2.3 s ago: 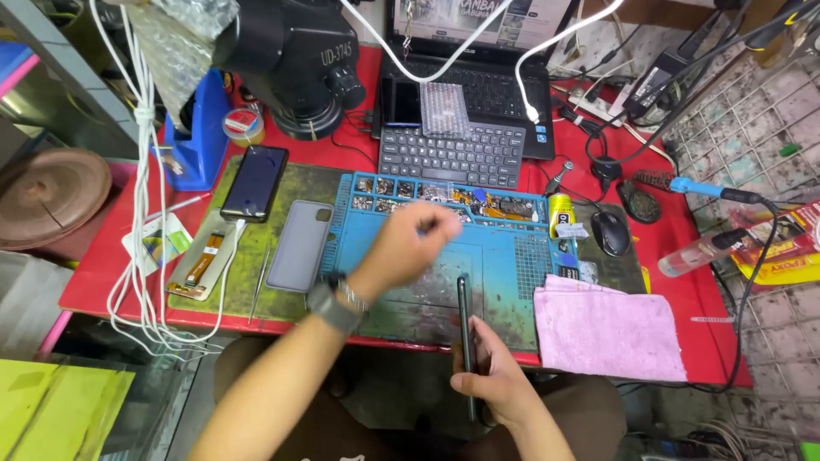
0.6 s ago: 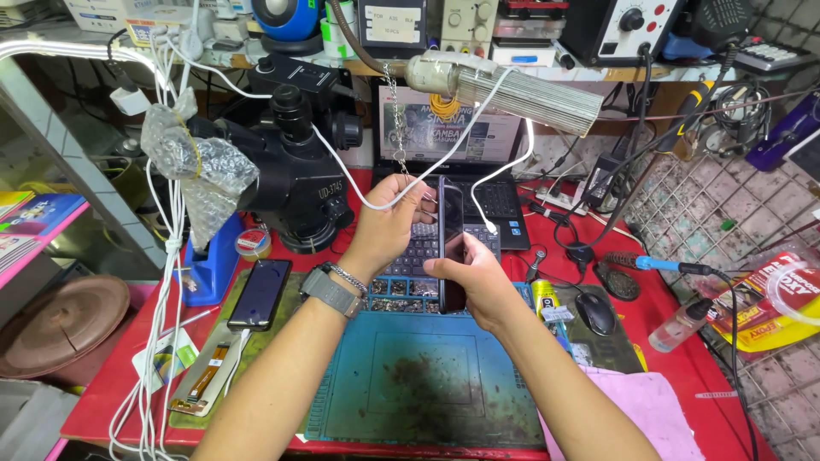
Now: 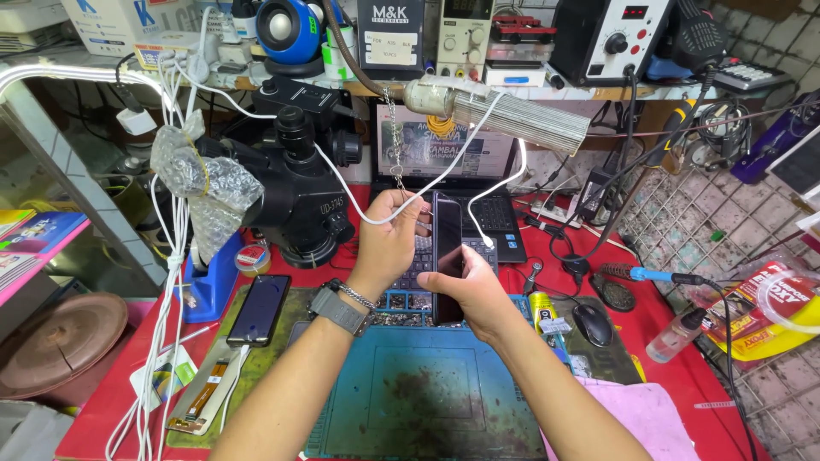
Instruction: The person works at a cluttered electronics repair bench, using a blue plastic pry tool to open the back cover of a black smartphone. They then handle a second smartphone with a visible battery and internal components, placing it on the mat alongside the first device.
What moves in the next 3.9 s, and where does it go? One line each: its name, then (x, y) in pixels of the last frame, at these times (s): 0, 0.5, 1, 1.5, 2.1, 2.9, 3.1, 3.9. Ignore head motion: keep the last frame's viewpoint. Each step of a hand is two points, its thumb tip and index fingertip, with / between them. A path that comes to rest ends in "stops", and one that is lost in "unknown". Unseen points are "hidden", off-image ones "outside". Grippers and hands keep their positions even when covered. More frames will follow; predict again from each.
black smartphone: (447, 254) (449, 247) (450, 251) (456, 248) (456, 258) (446, 249) (445, 250) (450, 236)
left hand: (417, 196)/(420, 203) (421, 198)/(423, 206) (417, 195)/(422, 203) (420, 195)/(423, 204) (434, 194)/(438, 205) (427, 199)/(428, 210) (424, 200)/(426, 210) (417, 201)/(421, 209)
right hand: (421, 284)/(437, 268) (412, 274)/(439, 257) (418, 284)/(445, 253) (414, 279)/(476, 240) (442, 289)/(432, 238) (427, 271)/(437, 254) (424, 273)/(436, 254) (405, 254)/(477, 224)

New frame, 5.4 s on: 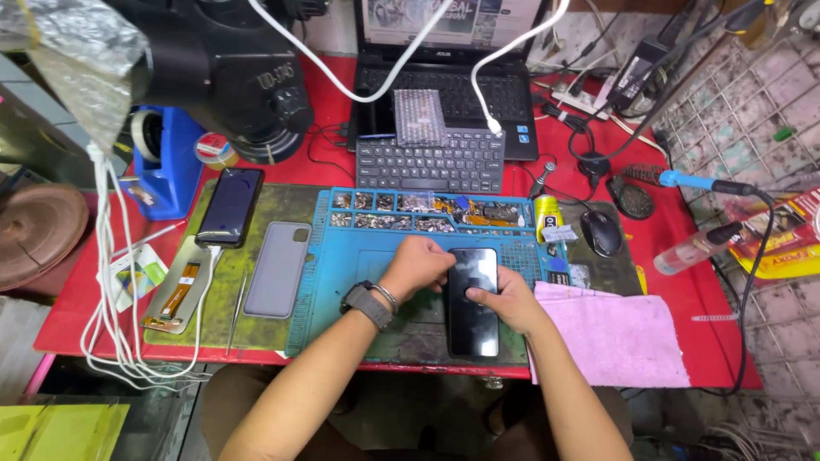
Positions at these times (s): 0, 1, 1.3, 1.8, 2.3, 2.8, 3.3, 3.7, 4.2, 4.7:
SIM card tray: hidden hidden hidden (444, 262) (425, 258) (344, 262) stops
left hand: (456, 258)/(448, 264) (446, 261)/(445, 267) (447, 262)/(445, 264) (439, 260)/(434, 261) (417, 258)/(413, 259) (334, 258)/(331, 259) (334, 258)/(327, 261) (330, 254)/(333, 258) (335, 286)/(349, 266) (341, 293)/(352, 269)

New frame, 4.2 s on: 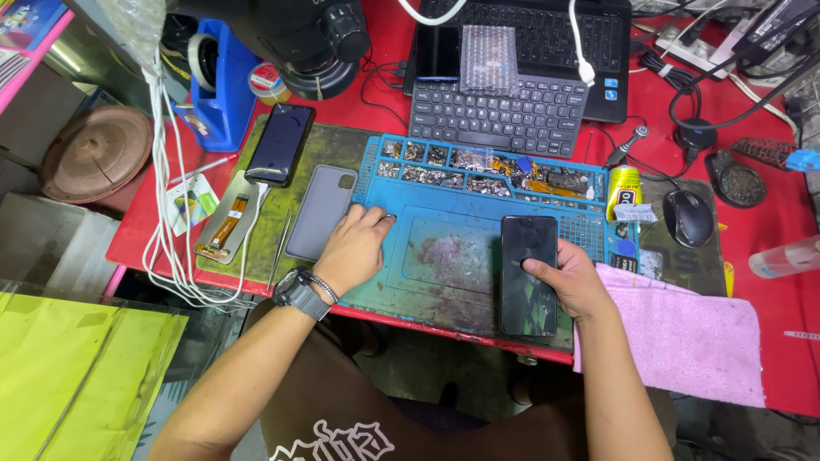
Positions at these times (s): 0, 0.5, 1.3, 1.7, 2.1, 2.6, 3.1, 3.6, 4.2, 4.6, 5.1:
black smartphone: (528, 275) (530, 276) (538, 294) (501, 277) (472, 240) (428, 265) (432, 266) (434, 256) stops
blue plastic pry pick: (624, 247) (624, 247) (624, 247) (624, 247) (624, 247) (624, 247) (633, 250) (626, 253) (521, 275) (500, 258) (502, 257)
left hand: (375, 240)/(392, 222) (380, 248)/(394, 224) (518, 258)/(518, 250) (490, 310)/(493, 279) (486, 252)/(481, 222) (411, 272)/(403, 250) (415, 272)/(409, 251) (416, 257)/(409, 239) (422, 266)/(415, 244) stops
right hand: (521, 259)/(528, 253) (522, 260)/(529, 253) (530, 274)/(516, 264) (542, 264)/(529, 253) (572, 251)/(554, 234) (581, 239)/(575, 232) (630, 255)/(642, 241) (637, 251)/(641, 241) (515, 278)/(519, 270) (500, 261)/(493, 257) (503, 264)/(506, 246)

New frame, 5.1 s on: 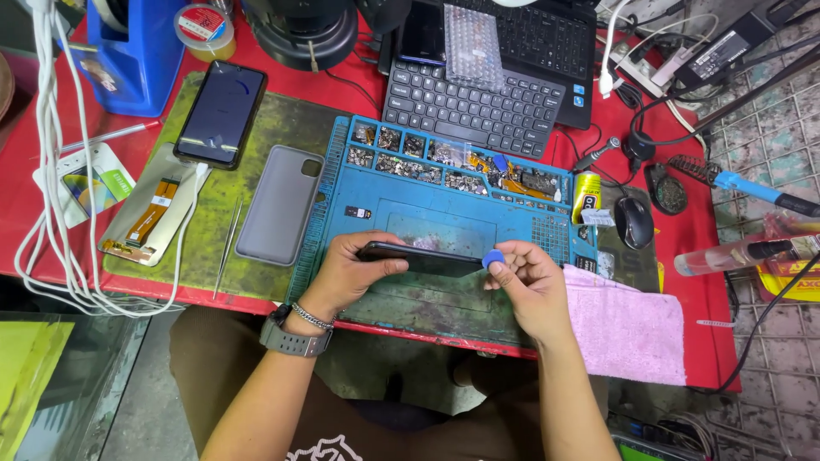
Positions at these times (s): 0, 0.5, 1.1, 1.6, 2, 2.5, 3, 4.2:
blue plastic pry pick: (492, 259) (499, 264) (493, 259) (489, 259) (486, 257) (485, 256) (481, 259) (470, 261)
right hand: (494, 266)/(496, 248) (509, 258)/(508, 253) (499, 260)/(494, 245) (487, 262)/(483, 261) (488, 260)/(483, 259) (488, 257)/(479, 259) (481, 264)/(475, 264) (476, 265)/(469, 261)

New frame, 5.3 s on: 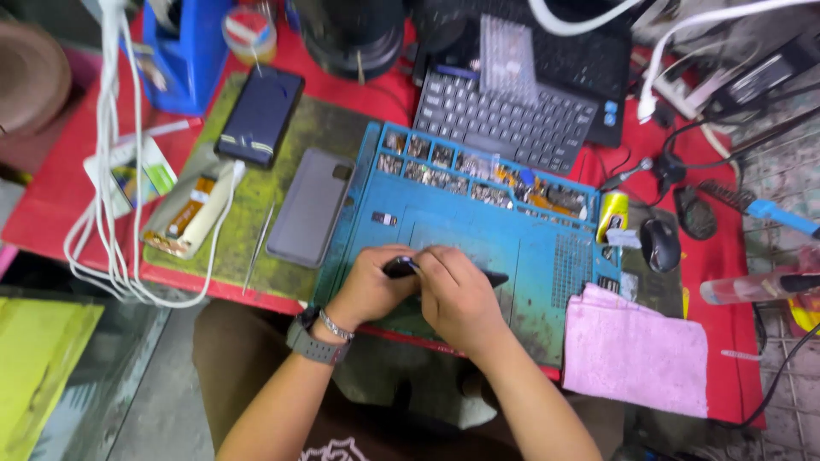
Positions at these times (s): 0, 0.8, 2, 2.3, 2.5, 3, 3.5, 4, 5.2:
black smartphone: (442, 271) (506, 290) (517, 296) (534, 293) (549, 303) (552, 296) (536, 297) (539, 311) (493, 284)
blue plastic pry pick: hidden (530, 289) (547, 303) (563, 305) (562, 319) (598, 309) (591, 307) (566, 320) (518, 294)
left hand: (425, 279)/(428, 267) (535, 297)/(525, 286) (544, 302)/(545, 291) (550, 305)/(560, 283) (555, 315)/(584, 283) (553, 310)/(561, 296) (552, 312)/(554, 309) (507, 308)/(517, 303) (491, 293)/(492, 285)
right hand: (420, 268)/(414, 258) (544, 294)/(536, 291) (555, 301)/(547, 294) (571, 307)/(563, 295) (572, 325)/(568, 310) (602, 310)/(597, 302) (603, 325)/(593, 307) (588, 339)/(574, 317) (519, 294)/(517, 291)

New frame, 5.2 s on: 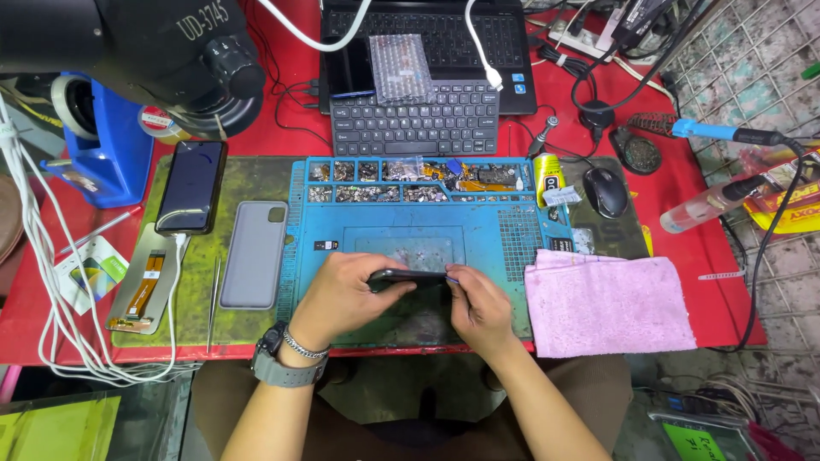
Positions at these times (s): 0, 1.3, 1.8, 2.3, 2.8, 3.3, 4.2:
black smartphone: (409, 278) (432, 286) (437, 287) (444, 288) (436, 273) (411, 267) (414, 268)
blue plastic pry pick: (450, 279) (453, 288) (449, 306) (482, 288) (474, 274) (449, 268) (452, 267)
left hand: (411, 286)/(407, 278) (434, 289)/(420, 290) (446, 294)/(449, 298) (458, 297)/(462, 285) (447, 278)/(444, 270) (429, 269)/(415, 267) (435, 263)/(415, 266)
right hand: (450, 279)/(448, 277) (455, 290)/(448, 278) (474, 314)/(457, 292) (487, 293)/(485, 277) (472, 270)/(468, 268) (456, 268)/(448, 262) (450, 257)/(447, 256)

